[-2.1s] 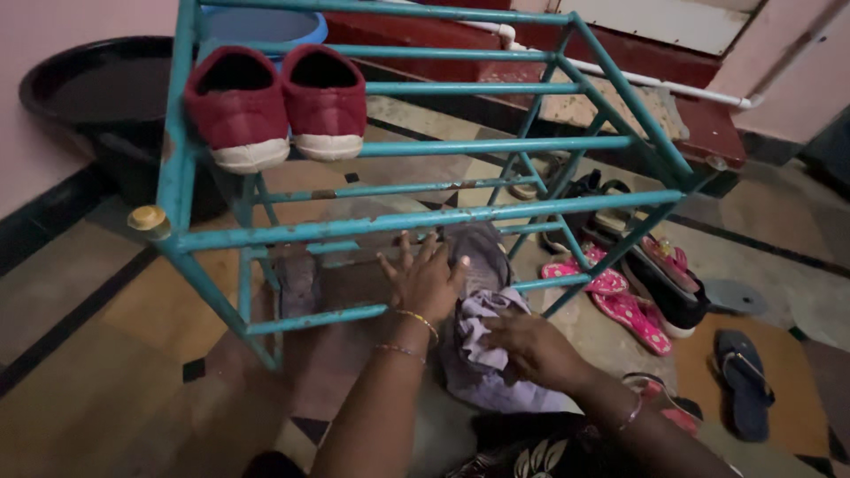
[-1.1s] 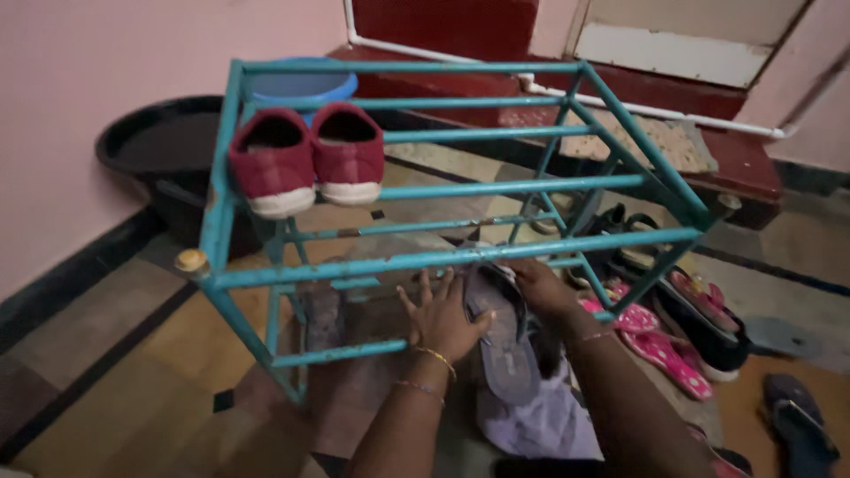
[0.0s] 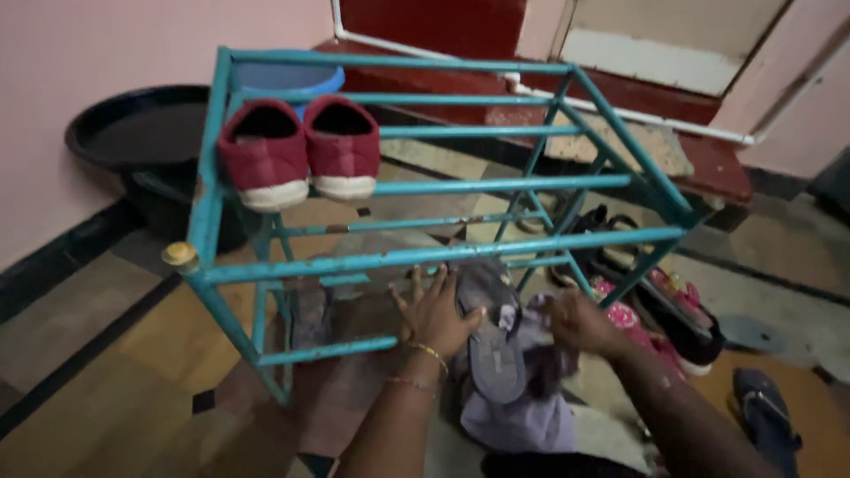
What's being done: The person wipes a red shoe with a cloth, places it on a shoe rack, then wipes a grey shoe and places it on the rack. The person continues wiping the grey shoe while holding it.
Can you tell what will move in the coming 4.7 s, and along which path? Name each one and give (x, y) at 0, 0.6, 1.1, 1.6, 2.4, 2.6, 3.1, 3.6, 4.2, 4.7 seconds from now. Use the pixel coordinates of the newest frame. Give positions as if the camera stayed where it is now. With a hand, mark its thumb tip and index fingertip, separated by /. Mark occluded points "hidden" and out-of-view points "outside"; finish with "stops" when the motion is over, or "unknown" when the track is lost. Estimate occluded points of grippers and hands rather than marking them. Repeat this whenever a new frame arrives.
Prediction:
grey flip-flop: (491, 332) (492, 334) (493, 332) (488, 315) (481, 307) (469, 298) (461, 330) (449, 309) (439, 275) (444, 293)
lavender cloth: (529, 392) (529, 399) (525, 394) (515, 398) (510, 395) (503, 370) (505, 386) (495, 380) (480, 385) (504, 378)
left hand: (485, 314)/(453, 266) (484, 317)/(451, 267) (482, 315)/(452, 268) (454, 282)/(429, 258) (469, 297)/(481, 273) (455, 282)/(470, 274) (481, 286)/(480, 277) (462, 268)/(447, 252) (421, 253)/(430, 252) (424, 260)/(449, 255)
right hand: (553, 323)/(535, 309) (489, 259)/(488, 241) (499, 288)/(497, 264) (520, 305)/(518, 288) (500, 299)/(497, 285) (524, 284)/(524, 277) (503, 299)/(509, 270) (494, 328)/(479, 320) (479, 367)/(457, 372) (514, 311)/(506, 294)

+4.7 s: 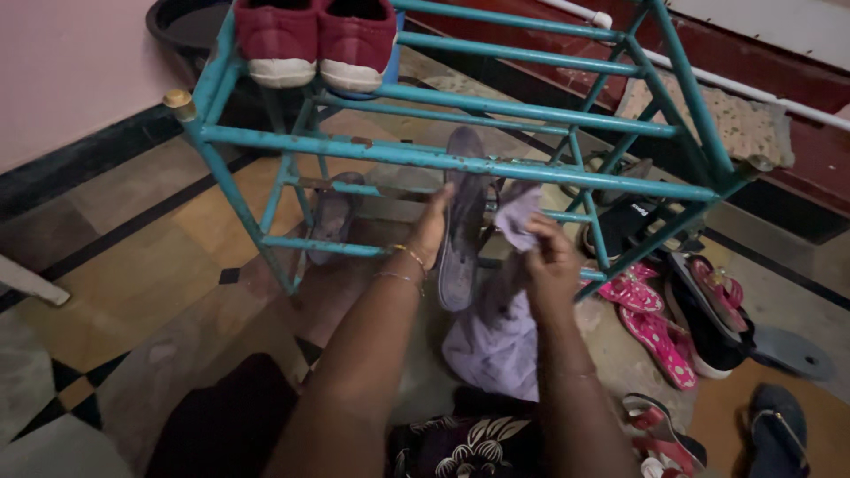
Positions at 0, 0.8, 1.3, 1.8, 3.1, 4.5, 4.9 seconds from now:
grey flip-flop: (462, 222) (472, 223) (469, 232) (482, 223) (475, 244) (473, 247) (481, 250)
lavender cloth: (498, 312) (474, 320) (501, 307) (487, 312) (533, 295) (497, 333) (523, 295)
left hand: (447, 184)/(476, 187) (461, 184)/(472, 191) (477, 196)/(502, 213) (459, 181)/(505, 198) (465, 198)/(479, 200) (472, 201)/(474, 205) (484, 223)/(495, 221)
right hand: (526, 251)/(521, 231) (467, 314)/(447, 289) (531, 254)/(531, 231) (488, 285)/(479, 268) (592, 230)/(595, 220) (512, 290)/(517, 245) (549, 232)/(553, 223)

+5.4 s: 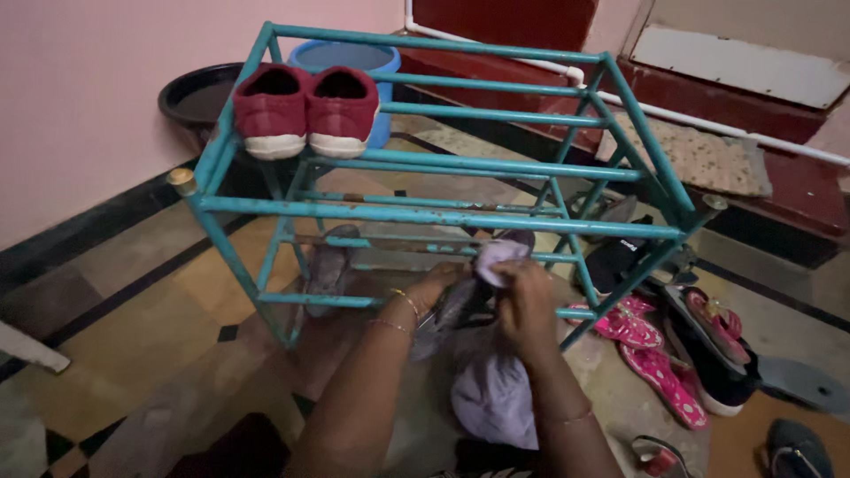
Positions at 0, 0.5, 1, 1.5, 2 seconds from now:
grey flip-flop: (461, 299) (457, 300) (454, 291) (455, 286) (464, 281)
lavender cloth: (493, 361) (497, 358) (484, 371) (497, 346) (478, 374)
left hand: (468, 272)/(477, 279) (473, 268)/(475, 280) (442, 238)/(478, 248) (439, 243)/(443, 235) (465, 257)/(468, 243)
right hand: (509, 301)/(502, 275) (499, 289)/(507, 253) (473, 320)/(487, 292) (517, 287)/(525, 286) (462, 302)/(466, 278)

